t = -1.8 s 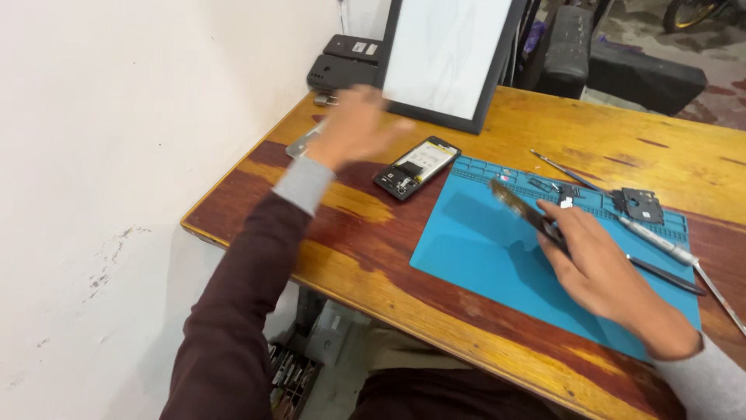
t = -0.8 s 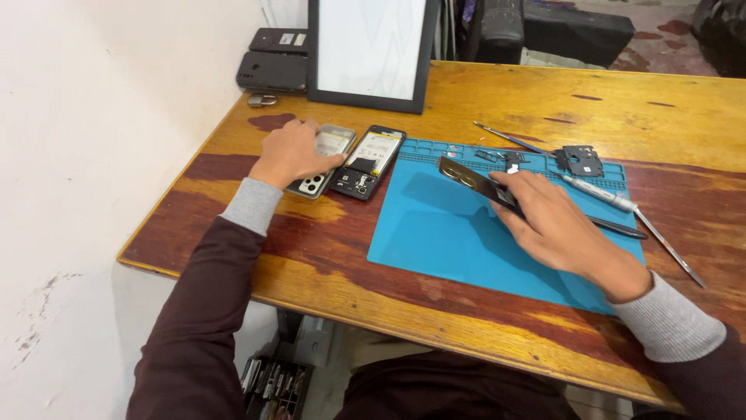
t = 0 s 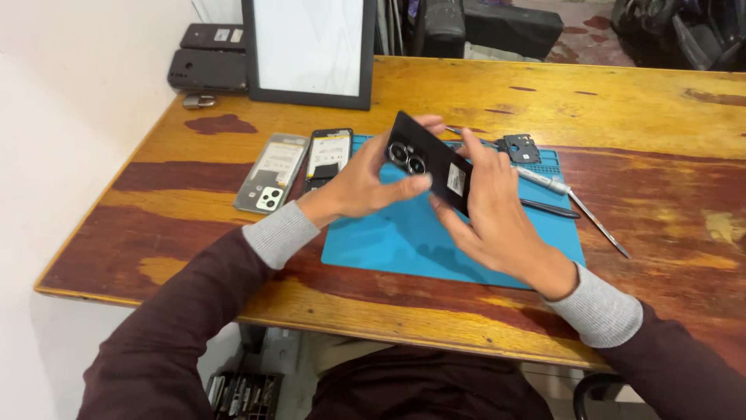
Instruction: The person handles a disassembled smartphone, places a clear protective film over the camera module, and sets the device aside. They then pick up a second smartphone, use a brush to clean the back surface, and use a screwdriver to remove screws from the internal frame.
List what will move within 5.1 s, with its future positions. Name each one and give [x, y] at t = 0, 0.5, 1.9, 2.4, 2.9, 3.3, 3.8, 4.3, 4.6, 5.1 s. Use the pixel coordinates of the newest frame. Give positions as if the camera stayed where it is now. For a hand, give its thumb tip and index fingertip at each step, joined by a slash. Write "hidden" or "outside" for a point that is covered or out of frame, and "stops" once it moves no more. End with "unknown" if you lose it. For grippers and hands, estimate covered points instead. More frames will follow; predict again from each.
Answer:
dark phone back cover: [434, 163] [375, 163] [399, 194] [390, 193] [391, 193] [395, 190] [393, 190] [394, 188] [399, 202] [396, 209]
black cleaning brush: [536, 205] [503, 196] [471, 168] [468, 157] [451, 183] [443, 174] [450, 165] [458, 161] [451, 154] [452, 161]
left hand: [429, 184]/[437, 123] [338, 107]/[408, 116] [383, 123]/[435, 122] [377, 116]/[430, 123] [377, 120]/[429, 124] [383, 122]/[436, 125] [382, 120]/[432, 120] [380, 119]/[435, 115] [377, 124]/[447, 135] [403, 202]/[432, 178]
right hand: [433, 202]/[466, 128] [499, 202]/[507, 189] [453, 175]/[461, 184] [464, 169]/[474, 179] [436, 183]/[454, 190] [425, 180]/[440, 185] [441, 164]/[461, 182] [448, 161]/[462, 179] [440, 157]/[447, 158] [440, 169]/[458, 169]

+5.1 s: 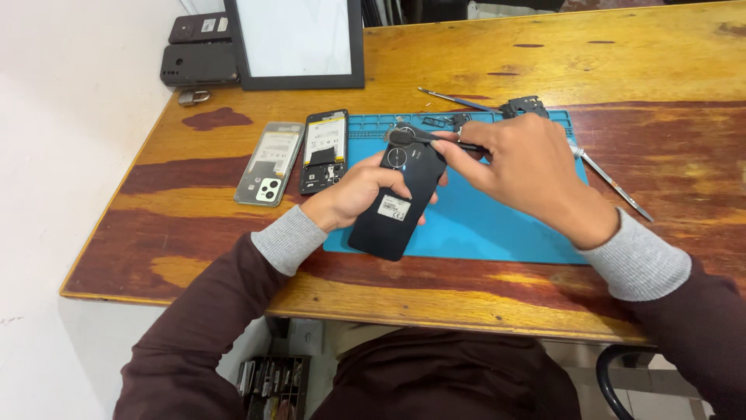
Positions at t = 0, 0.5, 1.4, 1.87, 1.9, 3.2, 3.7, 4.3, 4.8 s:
dark phone back cover: [397, 197] [396, 188] [386, 171] [389, 175] [390, 171] [397, 167] [396, 185] stops
black cleaning brush: [449, 142] [454, 143] [440, 183] [431, 203] [427, 202] [483, 130] [459, 148] [456, 127] [452, 147]
left hand: [404, 190]/[434, 161] [402, 188]/[433, 149] [353, 102]/[418, 108] [346, 100]/[418, 100] [345, 99]/[418, 99] [393, 121]/[405, 116] [370, 108]/[425, 119] [368, 113]/[430, 130] [365, 111]/[429, 125]
right hand: [438, 152]/[459, 149] [436, 150]/[456, 148] [427, 188]/[451, 188] [416, 196]/[445, 194] [415, 200]/[441, 196] [490, 144]/[477, 148] [469, 148]/[478, 171] [459, 149]/[472, 160] [446, 161]/[471, 176]

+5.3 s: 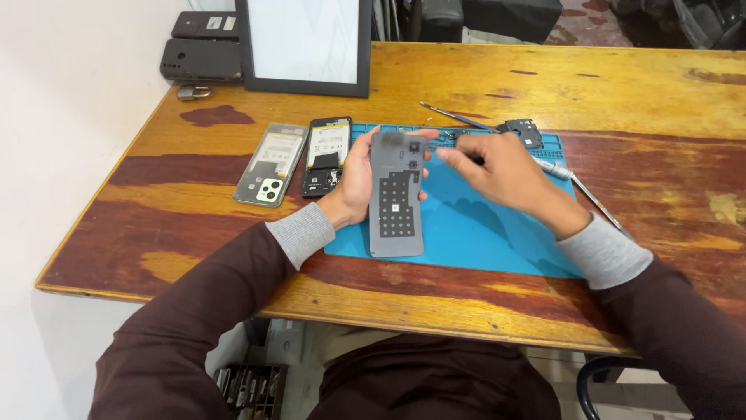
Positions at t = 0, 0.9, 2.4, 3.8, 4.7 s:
dark phone back cover: [396, 195] [400, 198] [384, 183] stops
black cleaning brush: [443, 149] [451, 178] [453, 184] [426, 203] [412, 210]
left hand: [378, 124]/[435, 133] [367, 110]/[440, 128] [355, 103]/[415, 117] [364, 106]/[425, 130] [363, 105]/[422, 130]
right hand: [440, 165]/[467, 179] [454, 184]/[491, 195] [458, 194]/[476, 199] [425, 213]/[455, 207] [415, 216]/[434, 206]

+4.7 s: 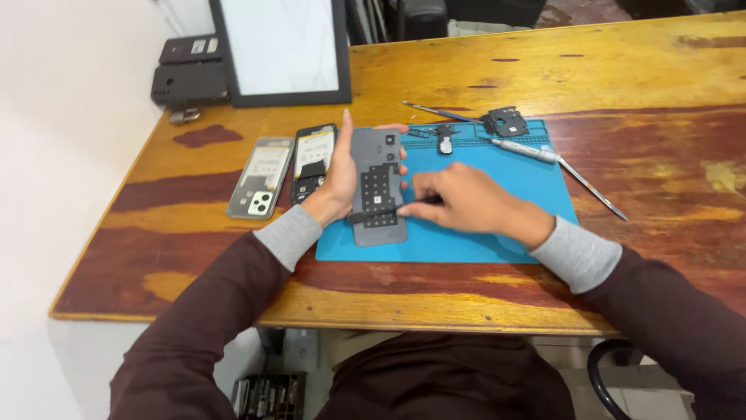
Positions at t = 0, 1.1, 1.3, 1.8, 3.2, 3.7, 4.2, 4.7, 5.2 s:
dark phone back cover: [378, 187] [436, 213] [436, 213] [436, 213] [435, 203] [421, 238] [425, 237] [454, 178] [474, 165]
opened phone with exposed battery: [314, 162] [314, 162] [314, 162] [318, 160] [328, 162] [330, 157] [337, 157] [338, 158] [358, 180]
black cleaning brush: [404, 208] [464, 187] stops
left hand: [343, 108]/[406, 127] [365, 121]/[366, 102] [317, 116]/[310, 106] [328, 150]/[318, 123] [350, 145]/[307, 145] [355, 145]/[320, 134] [362, 152]/[326, 144] [362, 164]/[321, 131] [373, 203]/[360, 150]
right hand: [404, 213]/[424, 202] [505, 126]/[512, 121] [505, 129]/[513, 125] [505, 131]/[515, 129] [420, 197]/[441, 148] [411, 234]/[421, 204] [412, 224]/[419, 208] [454, 166]/[456, 137] [440, 200]/[447, 170]

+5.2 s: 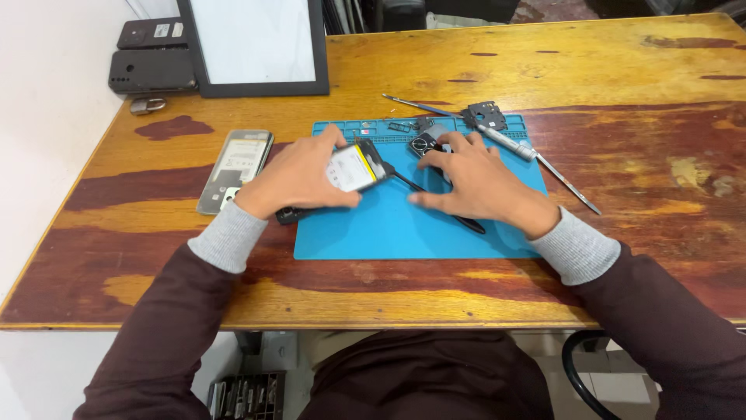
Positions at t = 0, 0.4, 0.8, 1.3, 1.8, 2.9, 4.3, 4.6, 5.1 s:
dark phone back cover: [452, 163] [467, 164] [480, 168] stops
opened phone with exposed battery: [338, 178] [375, 210] [392, 205] [398, 210] [395, 215] [394, 215] [396, 217] [400, 217] [402, 214]
silver screwdriver: [507, 142] [507, 142] [507, 142] [504, 137] [489, 126] [444, 147] [381, 128] [410, 142] [424, 144]
left hand: [352, 202]/[338, 147] [393, 240]/[397, 181] [410, 243]/[414, 180] [419, 239]/[419, 182] [415, 253]/[418, 190] [411, 254]/[419, 194] [413, 253]/[420, 191] stops
right hand: [419, 199]/[425, 168] [448, 166]/[453, 159] [508, 107]/[523, 106] [502, 145]/[509, 136] [478, 141]/[483, 130] [435, 165]/[441, 133] [391, 130]/[370, 83] [419, 150]/[408, 113] [426, 150]/[416, 111]

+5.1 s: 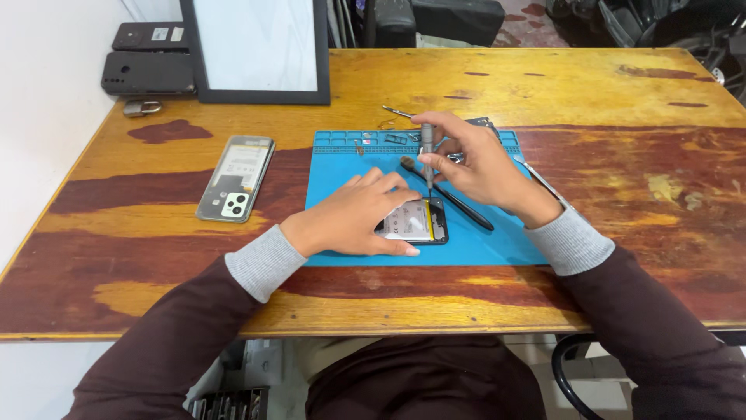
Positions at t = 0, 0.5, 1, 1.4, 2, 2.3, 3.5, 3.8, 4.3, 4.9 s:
silver screwdriver: [427, 153] [437, 155] [435, 150] [441, 152] [444, 158] [446, 163] stops
right hand: [422, 160]/[412, 122] [421, 164]/[430, 115] [424, 158]/[430, 115] [422, 162]/[439, 126] [427, 161]/[446, 138] [432, 174]/[440, 153] [425, 171]/[417, 146] [432, 173]/[416, 145] [420, 169]/[415, 141] [428, 173]/[432, 153]

